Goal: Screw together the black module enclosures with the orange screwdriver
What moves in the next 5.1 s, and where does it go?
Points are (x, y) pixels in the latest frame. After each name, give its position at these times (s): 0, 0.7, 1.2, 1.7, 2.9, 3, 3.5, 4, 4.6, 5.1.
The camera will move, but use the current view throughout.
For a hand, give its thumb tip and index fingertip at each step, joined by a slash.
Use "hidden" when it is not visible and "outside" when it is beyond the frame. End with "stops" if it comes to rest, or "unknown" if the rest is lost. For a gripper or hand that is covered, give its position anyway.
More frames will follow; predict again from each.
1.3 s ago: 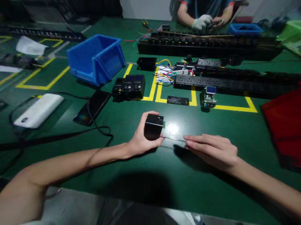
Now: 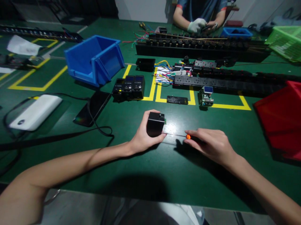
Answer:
orange and black screwdriver: (189, 137) (186, 143) (190, 142) stops
left hand: (166, 136)/(159, 114) (165, 143)/(160, 116) (166, 140)/(161, 116) (166, 140)/(161, 116) (166, 140)/(161, 116) (166, 140)/(161, 116) (165, 141)/(159, 116) (165, 142)/(161, 117) (166, 140)/(160, 115) (168, 140)/(160, 108)
right hand: (186, 141)/(186, 135) (184, 144)/(186, 149) (190, 148)/(186, 142) (194, 149)/(188, 145) (190, 147)/(188, 139) (192, 148)/(188, 137) (189, 149)/(187, 141) (186, 147)/(185, 145) (194, 147)/(188, 138) (195, 144)/(188, 138)

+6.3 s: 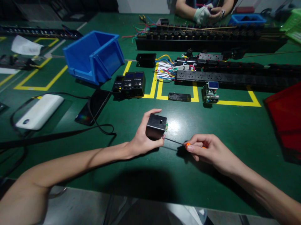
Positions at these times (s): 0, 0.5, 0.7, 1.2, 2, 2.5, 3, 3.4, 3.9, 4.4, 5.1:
orange and black screwdriver: (188, 145) (191, 145) (191, 146) (190, 149) (192, 144) (191, 140) (191, 141) (191, 142) (191, 150) (192, 150) (191, 146)
left hand: (165, 140)/(161, 111) (167, 139)/(161, 112) (167, 140)/(162, 112) (164, 142)/(161, 113) (168, 140)/(162, 112) (157, 123)/(164, 119) (163, 129)/(164, 107) (165, 134)/(164, 108) (164, 148)/(158, 120) (165, 148)/(161, 120) (166, 144)/(161, 114)
right hand: (185, 147)/(189, 153) (190, 150)/(189, 140) (194, 148)/(190, 140) (187, 154)/(188, 150) (189, 149)/(187, 145) (190, 144)/(188, 137) (190, 145)/(186, 137) (191, 146)/(186, 137) (195, 153)/(187, 144) (188, 155)/(188, 151) (192, 152)/(187, 140)

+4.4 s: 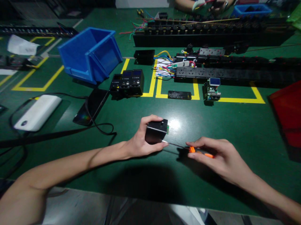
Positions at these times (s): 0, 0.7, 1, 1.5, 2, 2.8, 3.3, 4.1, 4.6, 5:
black module enclosure: (156, 131) (157, 127) (156, 130) (156, 130) (151, 123) (152, 125) (153, 128) (152, 125) (153, 129) (153, 129)
orange and black screwdriver: (192, 150) (191, 146) (190, 149) (190, 148) (189, 142) (184, 142) (185, 147) (198, 135) (189, 141) (189, 142)
left hand: (164, 148)/(160, 119) (166, 144)/(160, 113) (165, 146)/(159, 117) (164, 144)/(159, 117) (161, 126)/(153, 104) (163, 131)/(155, 107) (163, 145)/(156, 115) (159, 124)/(154, 106) (157, 128)/(156, 110) (159, 129)/(156, 110)
right hand: (188, 155)/(188, 152) (192, 152)/(187, 140) (192, 154)/(185, 146) (186, 152)/(183, 150) (189, 147)/(184, 142) (186, 148)/(181, 140) (182, 153)/(178, 141) (201, 139)/(195, 129) (189, 148)/(187, 141) (189, 148)/(188, 143)

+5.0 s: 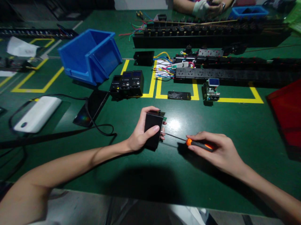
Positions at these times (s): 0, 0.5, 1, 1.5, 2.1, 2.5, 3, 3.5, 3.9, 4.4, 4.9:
black module enclosure: (153, 129) (154, 129) (155, 136) (155, 135) (151, 134) (153, 136) (154, 135) (154, 133) (157, 137) (155, 132) (156, 133)
orange and black screwdriver: (189, 142) (190, 147) (190, 151) (187, 151) (191, 146) (190, 150) (186, 150) (191, 150) (192, 153) (192, 151) (190, 150)
left hand: (159, 130)/(156, 111) (165, 145)/(155, 117) (166, 152)/(159, 130) (166, 151)/(159, 128) (166, 149)/(154, 127) (165, 152)/(156, 130) (166, 151)/(158, 127) (166, 147)/(155, 124) (166, 152)/(162, 129) (167, 148)/(158, 123) (166, 149)/(158, 126)
right hand: (189, 148)/(188, 143) (195, 133)/(186, 144) (187, 152)/(182, 150) (197, 159)/(185, 152) (212, 121)/(186, 133) (193, 152)/(181, 142) (201, 156)/(187, 151) (192, 146)/(181, 140) (187, 159)/(180, 152) (190, 155)/(182, 142) (188, 150)/(180, 153)

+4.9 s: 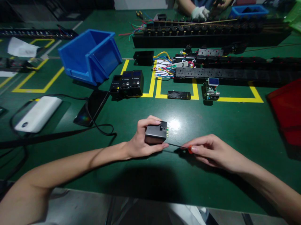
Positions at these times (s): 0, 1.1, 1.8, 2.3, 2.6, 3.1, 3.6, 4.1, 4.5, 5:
black module enclosure: (156, 133) (154, 134) (153, 130) (154, 130) (155, 130) (154, 131) (150, 124) (152, 126) stops
orange and black screwdriver: (190, 149) (192, 147) (191, 148) (190, 143) (191, 145) (192, 149) (187, 139) (185, 140) (185, 141) (184, 144)
left hand: (166, 148)/(158, 125) (166, 147)/(158, 127) (164, 145)/(154, 119) unknown
right hand: (188, 149)/(180, 152) (193, 140)/(182, 147) (194, 149)/(183, 140) (199, 132)/(184, 139) (189, 146)/(184, 147) (193, 151)/(188, 140) (188, 145)/(184, 136) (186, 145)/(182, 137) (186, 146)/(181, 138) (187, 149)/(182, 141)

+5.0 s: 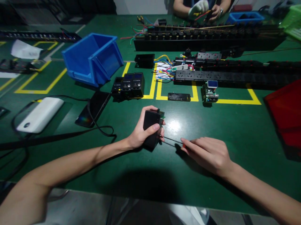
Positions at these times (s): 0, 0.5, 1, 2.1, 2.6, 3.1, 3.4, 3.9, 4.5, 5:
black module enclosure: (152, 129) (153, 131) (154, 132) (149, 125) (150, 126) (149, 124) (150, 122) (152, 127) (152, 130) (151, 131)
orange and black screwdriver: (184, 145) (184, 148) (184, 149) hidden hidden hidden (177, 146) (185, 143) (185, 144) (182, 145)
left hand: (160, 128)/(156, 111) (160, 135)/(154, 114) (160, 135)/(156, 116) (156, 118)/(150, 108) (156, 118)/(150, 108) (155, 117)/(150, 107) (153, 116)/(155, 110) (152, 115)/(158, 112) (155, 122)/(157, 113) (153, 128)/(156, 118)
right hand: (187, 149)/(182, 142) (184, 145)/(177, 150) (184, 154)/(177, 147) unknown

